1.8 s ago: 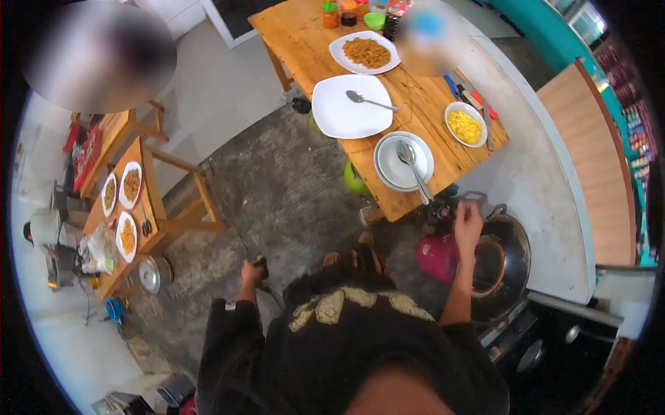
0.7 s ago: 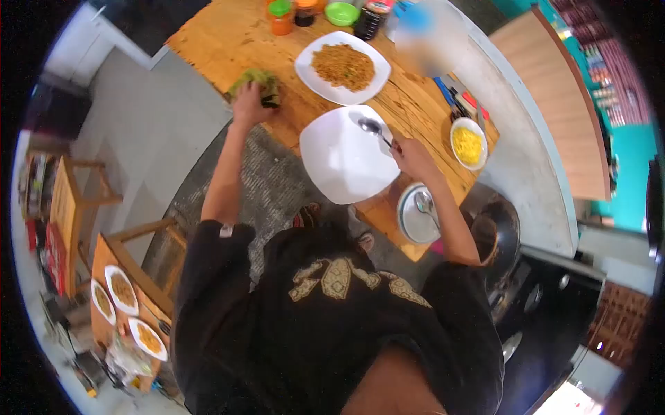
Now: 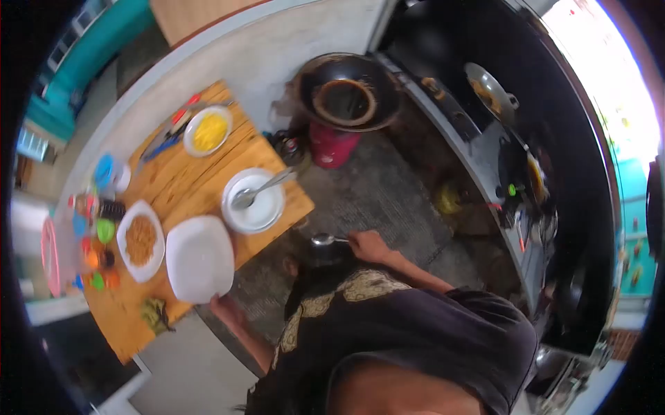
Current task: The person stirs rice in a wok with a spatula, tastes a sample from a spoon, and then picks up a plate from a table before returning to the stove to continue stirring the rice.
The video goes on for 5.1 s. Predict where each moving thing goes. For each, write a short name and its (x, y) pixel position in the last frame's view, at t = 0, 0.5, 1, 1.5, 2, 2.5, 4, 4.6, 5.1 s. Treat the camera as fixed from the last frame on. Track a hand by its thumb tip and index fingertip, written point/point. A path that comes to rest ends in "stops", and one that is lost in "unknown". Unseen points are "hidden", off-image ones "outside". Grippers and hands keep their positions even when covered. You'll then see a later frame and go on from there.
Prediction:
empty white square plate: (199, 259) (293, 219) (441, 99) (446, 64) (421, 38) (427, 38) (415, 36) (411, 36) (409, 41)
small metal spoon: (332, 240) (467, 205) (514, 142) (512, 97) (499, 99) (495, 98) (511, 91) (551, 86) (571, 105)
left hand: (216, 295)/(212, 284) (355, 313)/(303, 348) (448, 111)/(441, 105) (449, 63)/(445, 61) (437, 45)/(429, 41) (440, 42)/(433, 39) (428, 41)/(422, 38) (424, 40)/(415, 38) (420, 45)/(413, 42)
right hand: (354, 244)/(353, 240) (471, 214)/(467, 211) (520, 154)/(515, 153) (517, 100)/(515, 103) (504, 100)/(503, 103) (502, 100)/(500, 103) (526, 101)/(520, 98) (571, 80)/(565, 80) (585, 84)/(580, 84)

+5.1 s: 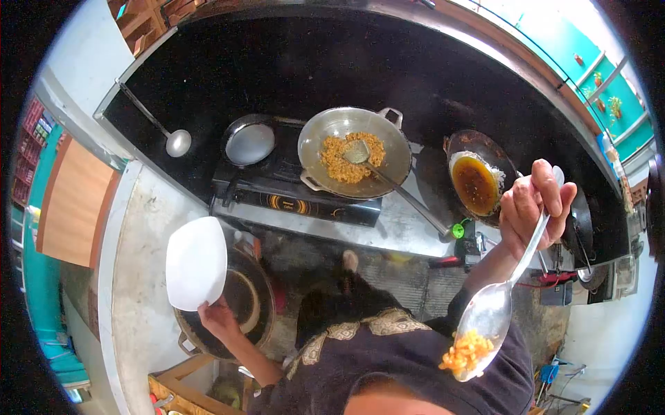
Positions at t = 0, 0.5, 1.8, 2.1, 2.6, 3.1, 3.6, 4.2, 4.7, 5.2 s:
empty white square plate: (196, 264) (214, 306) (259, 328) (265, 323) (272, 329) (290, 315) (295, 307) (269, 309) (242, 273) (272, 334)
small metal spoon: (513, 280) (586, 298) (596, 307) (603, 320) (565, 250) (483, 230) (482, 210) (405, 156) (390, 147) (345, 289)
left hand: (203, 303)/(197, 289) (244, 350)/(228, 335) (307, 374)/(285, 360) (309, 369)/(289, 355) (315, 371)/(295, 359) (322, 352)/(301, 341) (325, 346)/(305, 334) (292, 346)/(280, 334) (248, 310)/(242, 295) (297, 368)/(283, 358)
right hand: (574, 186)/(552, 204) (622, 233)/(610, 249) (623, 250)/(615, 262) (627, 262)/(619, 280) (593, 203)/(587, 220) (502, 228)/(498, 231) (496, 230)/(488, 219) (420, 166)/(419, 157) (397, 157)/(394, 163) (357, 289)/(360, 290)

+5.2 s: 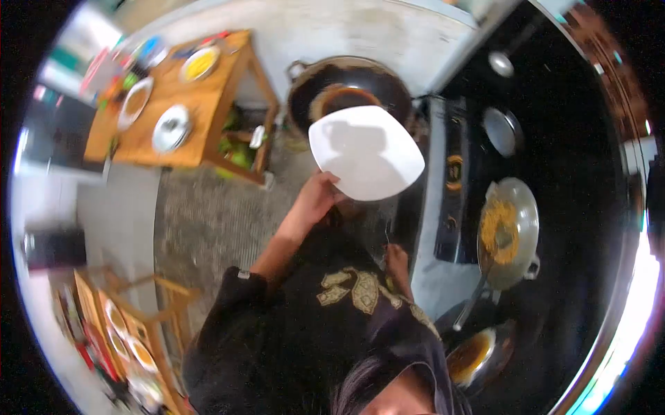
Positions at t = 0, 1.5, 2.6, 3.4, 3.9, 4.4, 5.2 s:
empty white square plate: (366, 153) (135, 140) (141, 139) stops
small metal spoon: (388, 232) (178, 98) (164, 113) hidden hidden (162, 113) (162, 113)
green and black cloth: (112, 148) (112, 148) (112, 148) (112, 148) (112, 148) (112, 148) (89, 148)
left hand: (335, 179)/(341, 163) (125, 158)/(128, 156) (153, 197)/(160, 196) (243, 210)/(246, 208) (248, 188)/(257, 184) (113, 159)/(105, 158) (89, 142)/(94, 137)
right hand: (389, 245)/(386, 248) (178, 108)/(182, 107) (170, 111)/(170, 108) (292, 277)/(301, 276) (375, 298)/(384, 291) (300, 255)/(309, 253) (240, 250)/(251, 253)

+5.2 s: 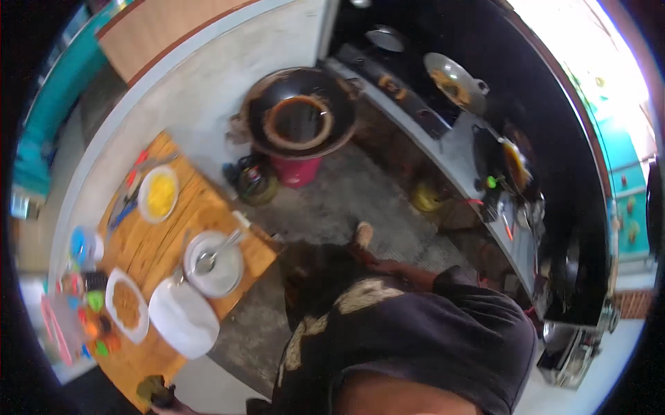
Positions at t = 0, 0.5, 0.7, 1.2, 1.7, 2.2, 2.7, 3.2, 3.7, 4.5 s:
green and black cloth: (156, 391) (366, 136) (413, 100) (426, 66) stops
long metal spatula: (481, 113) (481, 113) (481, 113) (474, 101) (509, 78) (495, 79) (488, 73) (502, 84) (480, 97) (481, 96)
left hand: (150, 385)/(145, 376) (350, 142)/(356, 133) (403, 94)/(408, 95) (422, 59)/(421, 62) (434, 69)/(419, 64) (433, 66)/(416, 61) (428, 70)/(415, 66) (431, 68)/(418, 64) (432, 67)/(418, 63) (430, 73)/(422, 69)
right hand: (369, 269)/(370, 265) (478, 145)/(481, 137) (497, 120)/(504, 113) (478, 114)/(480, 111) (510, 82)/(511, 82) (503, 88)/(504, 89) (494, 80)/(494, 78) (507, 86)/(507, 86) (482, 105)/(481, 101) (484, 101)/(485, 104)

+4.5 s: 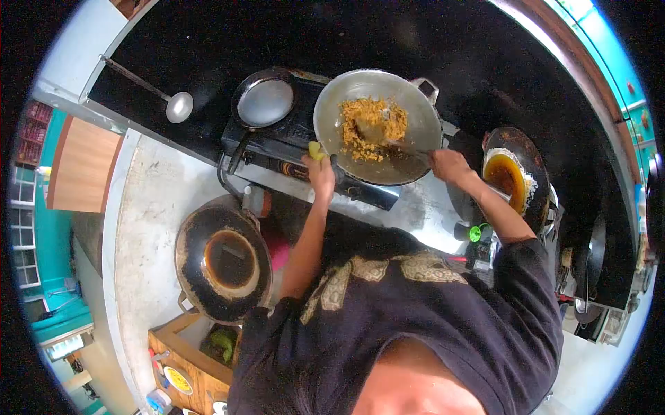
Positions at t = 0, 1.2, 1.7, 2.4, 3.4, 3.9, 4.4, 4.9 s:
long metal spatula: (424, 156) (425, 146) (417, 133) (442, 121) (428, 144) (438, 107) (445, 97) (437, 81)
right hand: (432, 159)/(436, 158) (415, 151)/(414, 143) (408, 139)/(408, 128) (445, 118)/(453, 120) (425, 145)/(435, 141) (439, 113)/(438, 110) (447, 97)/(448, 97) (440, 82)/(435, 75)

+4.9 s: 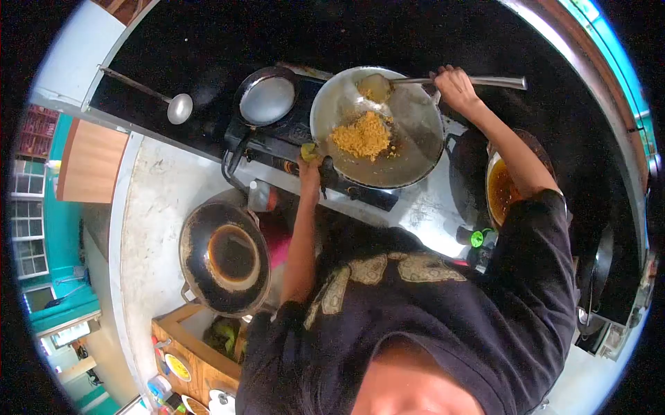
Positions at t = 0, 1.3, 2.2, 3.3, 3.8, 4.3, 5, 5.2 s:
green and black cloth: (314, 157) (315, 161) (324, 166) (324, 166) (322, 165) (322, 164) (321, 162) (319, 159)
long metal spatula: (436, 81) (450, 150) (451, 142) (422, 141) (424, 171) (446, 161) (432, 179) (440, 164)
left hand: (316, 160)/(306, 153) (313, 163)/(312, 157) (324, 168)/(313, 160) (325, 168)/(316, 162) (324, 168)/(314, 164) (325, 166)/(314, 161) (322, 165)/(313, 160) (319, 161)/(305, 155)
right hand: (439, 81)/(434, 74) (469, 154)/(455, 144) (460, 148)/(460, 143) (432, 150)/(432, 160) (425, 179)/(431, 180) (444, 165)/(446, 162) (428, 186)/(430, 183) (440, 168)/(432, 161)

